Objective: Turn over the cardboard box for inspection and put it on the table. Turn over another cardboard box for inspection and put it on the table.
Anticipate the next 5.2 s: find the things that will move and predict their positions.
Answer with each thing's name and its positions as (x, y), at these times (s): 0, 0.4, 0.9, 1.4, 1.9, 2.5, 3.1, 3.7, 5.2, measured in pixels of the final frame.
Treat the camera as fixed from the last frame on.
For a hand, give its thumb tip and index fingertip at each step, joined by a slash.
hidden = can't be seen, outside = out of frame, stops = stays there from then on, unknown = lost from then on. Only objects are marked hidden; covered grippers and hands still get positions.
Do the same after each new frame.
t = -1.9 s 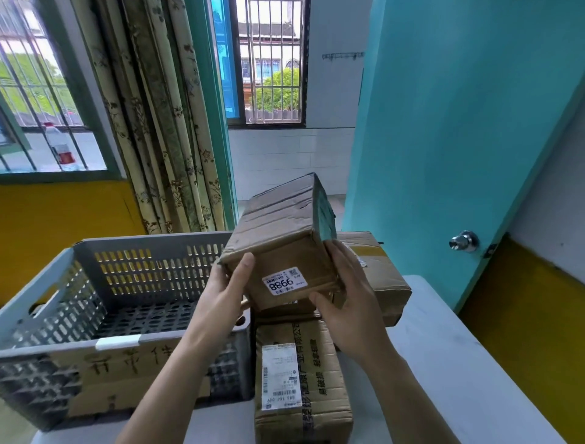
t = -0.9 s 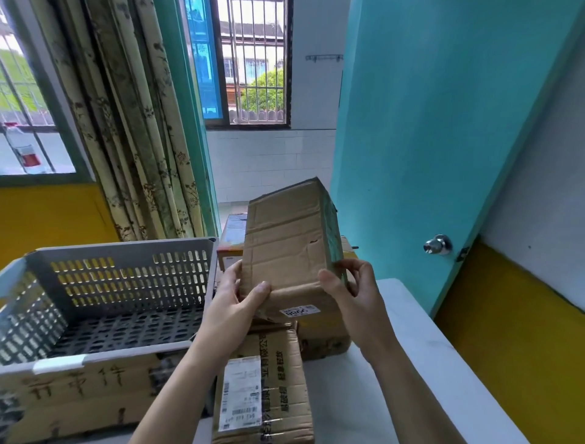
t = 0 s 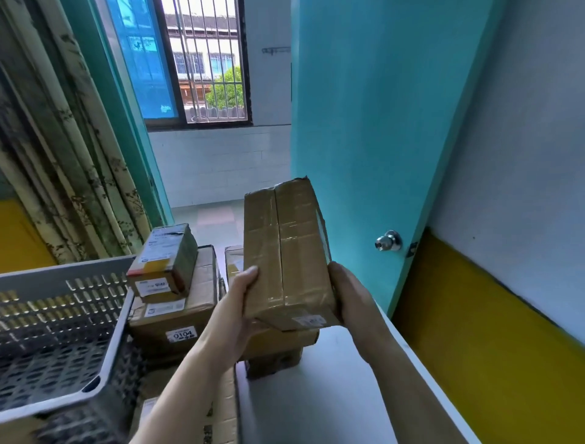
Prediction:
small plain cardboard box: (287, 254) (324, 243) (371, 255) (365, 291) (353, 299) (350, 302) (351, 293) (361, 292) (361, 292)
left hand: (258, 270)/(277, 272) (316, 250)/(304, 229) (372, 263)/(354, 240) (358, 295)/(347, 273) (358, 298)/(334, 286) (356, 298)/(331, 288) (369, 292)/(346, 281) (317, 302)/(309, 280) outside
right hand: (332, 258)/(317, 264) (365, 255)/(370, 243) (401, 259)/(408, 243) (386, 288)/(389, 274) (373, 294)/(374, 281) (370, 296)/(372, 283) (373, 281)/(380, 272) (332, 301)/(341, 282) outside/(226, 439)

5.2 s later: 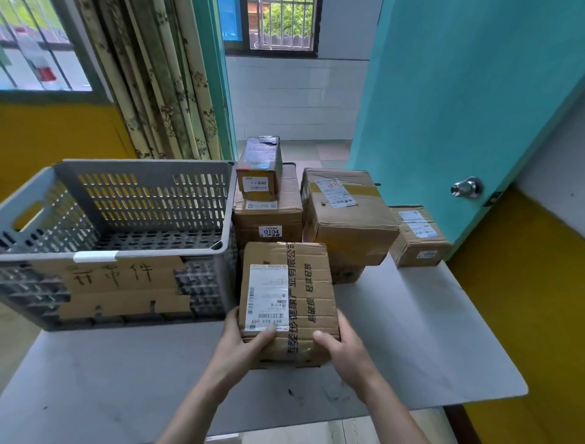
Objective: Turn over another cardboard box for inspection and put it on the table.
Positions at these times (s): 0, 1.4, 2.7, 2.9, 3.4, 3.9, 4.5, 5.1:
cardboard box with black Chinese print: (287, 302) (293, 316) (283, 327) (281, 327) (283, 303) (285, 298) (299, 318) (288, 313)
left hand: (275, 328)/(251, 306) (264, 328)/(239, 327) (244, 298)/(239, 285) (229, 293)/(231, 293) (232, 311)/(231, 282) (235, 294)/(230, 283) (252, 310)/(232, 310) (239, 308)/(234, 289)
right hand: (316, 334)/(314, 310) (325, 331)/(328, 319) (318, 312)/(328, 320) (314, 315)/(321, 323) (318, 322)/(316, 296) (316, 299)/(324, 309) (336, 295)/(340, 288) (314, 312)/(320, 289)

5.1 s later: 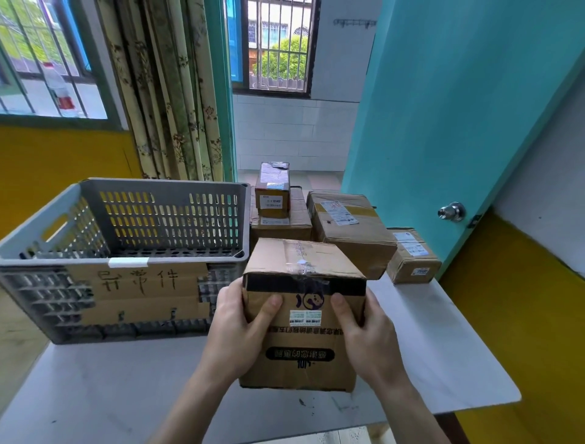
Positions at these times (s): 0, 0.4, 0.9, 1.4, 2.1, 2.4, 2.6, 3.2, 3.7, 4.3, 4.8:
cardboard box with black Chinese print: (303, 314) (306, 293) (306, 288) (307, 294) (299, 314) (301, 321) (301, 315) (311, 294) (312, 277) (313, 287) (311, 287)
left hand: (275, 291)/(267, 279) (275, 290)/(258, 278) (283, 299)/(260, 277) (278, 296)/(252, 260) (278, 280)/(256, 275) (285, 284)/(257, 254) (282, 280)/(266, 261) (270, 281)/(265, 287) (284, 282)/(271, 267) (291, 266)/(263, 243) (284, 269)/(262, 271)
right hand: (337, 295)/(340, 280) (346, 287)/(356, 286) (344, 301)/(352, 277) (339, 290)/(344, 274) (341, 298)/(348, 273) (343, 301)/(338, 295) (336, 302)/(341, 288) (362, 280)/(355, 290) (349, 284)/(346, 280) (357, 275)/(358, 269) (352, 276)/(348, 274)

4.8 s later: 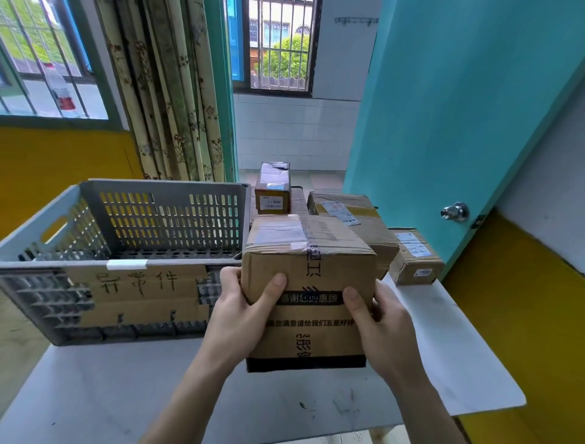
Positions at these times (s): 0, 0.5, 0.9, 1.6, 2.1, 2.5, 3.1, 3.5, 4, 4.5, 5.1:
cardboard box with black Chinese print: (308, 293) (304, 295) (306, 282) (302, 273) (314, 269) (330, 266) (322, 271) (314, 281) (313, 299) (317, 323) (319, 329)
left hand: (280, 275)/(258, 275) (251, 257)/(249, 283) (270, 285)/(258, 257) (270, 281)/(242, 260) (264, 272)/(259, 254) (284, 274)/(282, 252) (297, 296)/(278, 256) (286, 270)/(280, 261) (288, 273)/(266, 264) (282, 264)/(282, 267) (278, 253)/(278, 266)
right hand: (351, 282)/(347, 278) (361, 284)/(352, 284) (360, 293)/(356, 287) (368, 274)/(357, 263) (372, 277)/(374, 269) (367, 280)/(392, 249) (365, 270)/(366, 259) (353, 284)/(354, 269) (358, 273)/(356, 280) (356, 272)/(359, 277) (365, 271)/(363, 275)

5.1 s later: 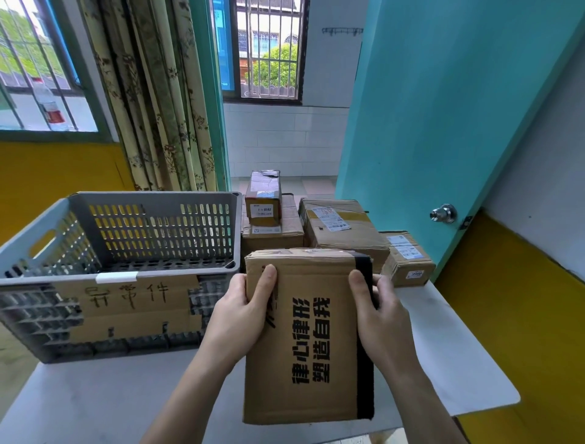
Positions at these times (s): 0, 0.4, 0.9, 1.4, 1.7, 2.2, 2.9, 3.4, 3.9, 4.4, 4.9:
cardboard box with black Chinese print: (309, 336) (302, 335) (299, 340) (306, 340) (322, 339) (329, 322) (305, 313) (312, 316) (313, 337) (311, 320) (312, 297)
left hand: (267, 262)/(267, 274) (276, 270)/(272, 272) (263, 270)/(272, 281) (290, 275)/(242, 253) (330, 302)/(261, 265) (293, 282)/(271, 252) (271, 276)/(257, 241) (302, 278)/(266, 251) (275, 262)/(262, 279) (279, 285)/(267, 261) (275, 280)/(264, 264)
right hand: (353, 277)/(352, 281) (365, 276)/(349, 281) (363, 277)/(346, 278) (359, 283)/(365, 291) (356, 280)/(371, 285) (376, 276)/(374, 271) (363, 278)/(345, 295) (355, 288)/(364, 293) (358, 272)/(352, 295) (353, 273)/(345, 277) (352, 296)/(347, 281)

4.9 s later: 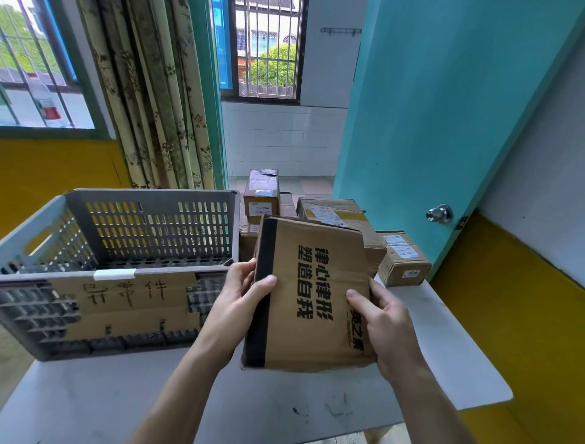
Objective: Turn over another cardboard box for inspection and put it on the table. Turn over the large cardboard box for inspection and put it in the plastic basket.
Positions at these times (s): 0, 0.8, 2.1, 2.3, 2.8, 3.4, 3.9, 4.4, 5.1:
cardboard box with black Chinese print: (311, 294) (304, 284) (384, 218) (413, 209) (478, 230) (464, 278) (448, 287) (443, 288) (447, 276)
left hand: (274, 277)/(264, 261) (279, 278)/(252, 241) (333, 238)/(319, 204) (380, 225)/(360, 203) (465, 228)/(457, 230) (451, 279)/(437, 282) (438, 285)/(427, 291) (439, 285)/(426, 287) (414, 258)/(407, 255)
right hand: (350, 293)/(345, 278) (333, 305)/(354, 263) (433, 227)/(416, 237) (461, 224)/(451, 228) (528, 223)/(534, 229) (499, 263)/(498, 268) (483, 276)/(478, 281) (477, 279)/(473, 285) (450, 240)/(451, 249)

